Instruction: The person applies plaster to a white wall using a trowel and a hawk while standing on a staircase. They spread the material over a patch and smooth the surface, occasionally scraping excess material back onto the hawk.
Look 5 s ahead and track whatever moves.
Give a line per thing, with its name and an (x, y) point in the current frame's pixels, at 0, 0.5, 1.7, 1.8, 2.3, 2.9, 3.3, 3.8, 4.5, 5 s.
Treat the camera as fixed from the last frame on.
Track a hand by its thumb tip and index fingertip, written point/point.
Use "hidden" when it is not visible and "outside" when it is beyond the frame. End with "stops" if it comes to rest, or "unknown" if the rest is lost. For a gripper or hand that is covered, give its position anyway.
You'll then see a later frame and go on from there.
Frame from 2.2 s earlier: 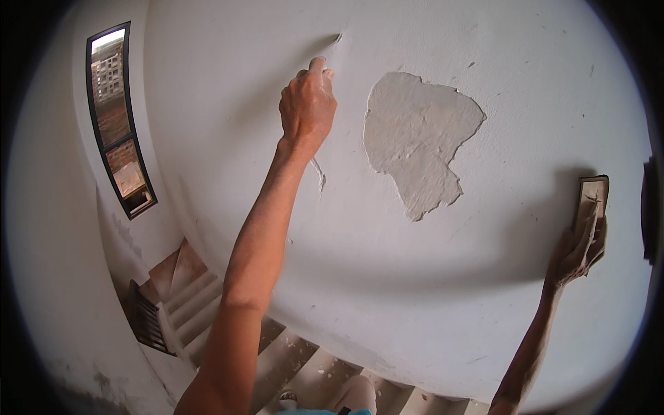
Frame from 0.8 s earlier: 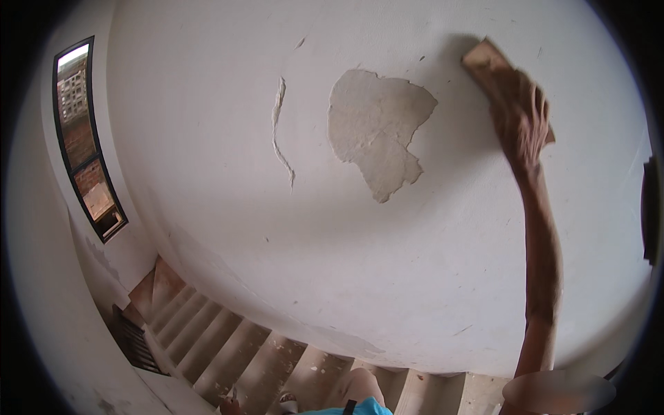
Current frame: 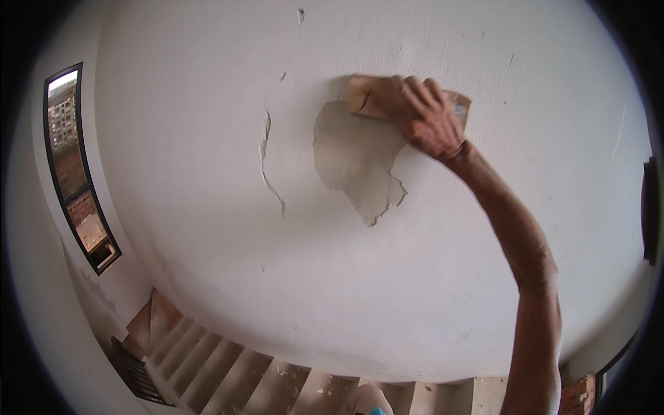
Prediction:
wooden sanding block: (408, 104) (401, 98) (530, 179) (553, 166) (543, 201) (473, 276) (473, 285) (449, 365) (430, 390) (403, 319)
metal putty knife: hidden hidden hidden hidden hidden (218, 407) (219, 410) outside outside (216, 408)
left hand: (239, 391)/(236, 393) (237, 369)/(233, 370) (242, 372)/(237, 367) (242, 373)/(237, 369) (228, 396)/(224, 390) (220, 410)/(219, 414) outside outside outside (226, 411)/outside
right hand: (407, 113)/(408, 105) (393, 104)/(398, 97) (529, 199)/(537, 180) (546, 185)/(553, 169) (534, 219)/(539, 205) (465, 289)/(465, 277) (471, 292)/(463, 283) (455, 361)/(461, 346) (445, 383)/(433, 375) (393, 333)/(416, 301)

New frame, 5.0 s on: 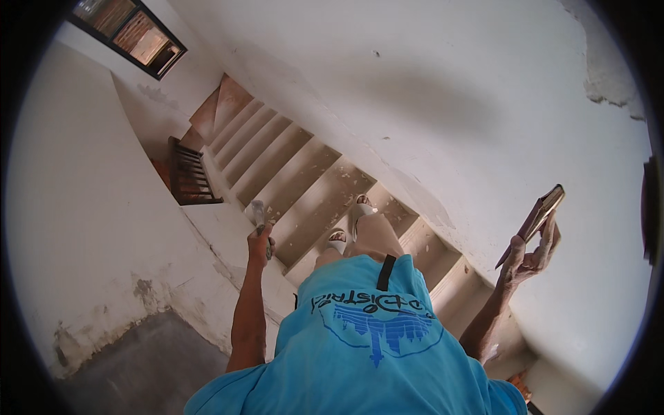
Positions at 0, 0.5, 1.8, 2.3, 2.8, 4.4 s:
wooden sanding block: (533, 223) (540, 190) hidden outside outside outside
metal putty knife: (259, 221) (271, 225) hidden hidden (253, 236) (260, 267)
left hand: (270, 226)/(270, 232) (286, 234)/(282, 240) (276, 190)/(273, 195) (263, 218)/(263, 223) (262, 235)/(260, 238) (273, 268)/(269, 275)
right hand: (517, 235)/(554, 212) (516, 201)/(544, 182) unknown

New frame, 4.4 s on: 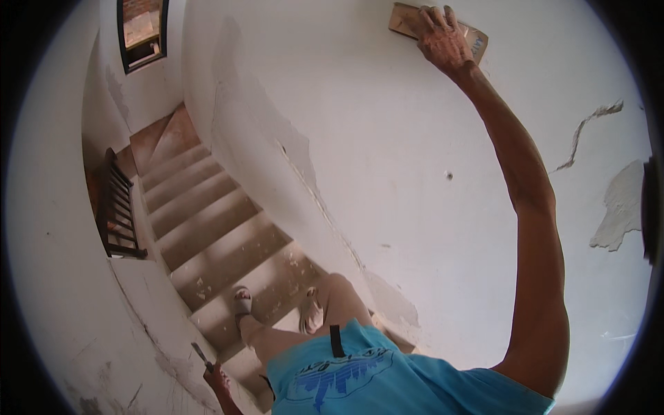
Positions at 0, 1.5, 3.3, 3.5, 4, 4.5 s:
wooden sanding block: (439, 33) (402, 261) (357, 151) (373, 114) (353, 121) (385, 244)
metal putty knife: (202, 358) (206, 376) (217, 377) (208, 368) (203, 375) (195, 358)
left hand: (219, 362)/(214, 369) (223, 382)/(222, 387) (232, 383)/(231, 388) (224, 374)/(222, 379) (219, 381)/(218, 386) (209, 367)/(207, 372)
right hand: (422, 48)/(412, 28) (393, 261)/(385, 259) (342, 161)/(339, 148) (357, 127)/(350, 112) (342, 127)/(334, 115) (375, 256)/(368, 244)

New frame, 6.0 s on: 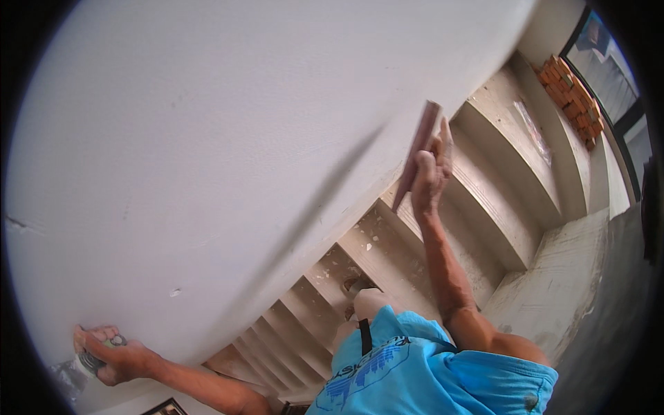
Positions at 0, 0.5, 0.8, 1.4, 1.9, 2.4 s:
wooden sanding block: (418, 156) (379, 90) (418, 124) (429, 45) outside hidden
metal putty knife: (81, 367) (73, 349) hidden hidden hidden hidden
left hand: (83, 331)/(79, 325) (78, 320)/(77, 318) (79, 326)/(81, 329) (92, 333)/(88, 335) (92, 322)/(95, 324) (101, 311)/(94, 310)
right hand: (424, 156)/(442, 122) (354, 99)/(387, 74) (416, 119)/(438, 111) (404, 46)/(444, 23) outside unknown

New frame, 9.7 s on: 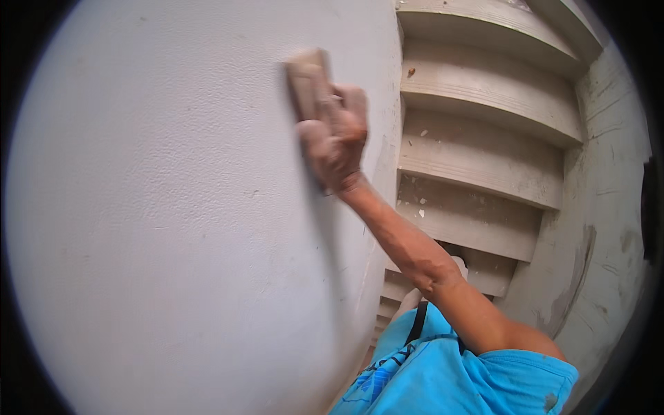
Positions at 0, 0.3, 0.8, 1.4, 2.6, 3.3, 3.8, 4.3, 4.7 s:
wooden sanding block: (314, 114) (339, 150) (368, 158) (382, 135) (396, 128) (401, 141) (390, 112) (375, 92) (369, 93)
right hand: (282, 132)/(280, 77) (325, 159)/(341, 112) (365, 153)/(376, 125) (383, 121)/(390, 109) (397, 117)/(402, 115) (401, 127)/(405, 119) (389, 104)/(394, 87) (379, 92)/(387, 69) (371, 97)/(380, 69)

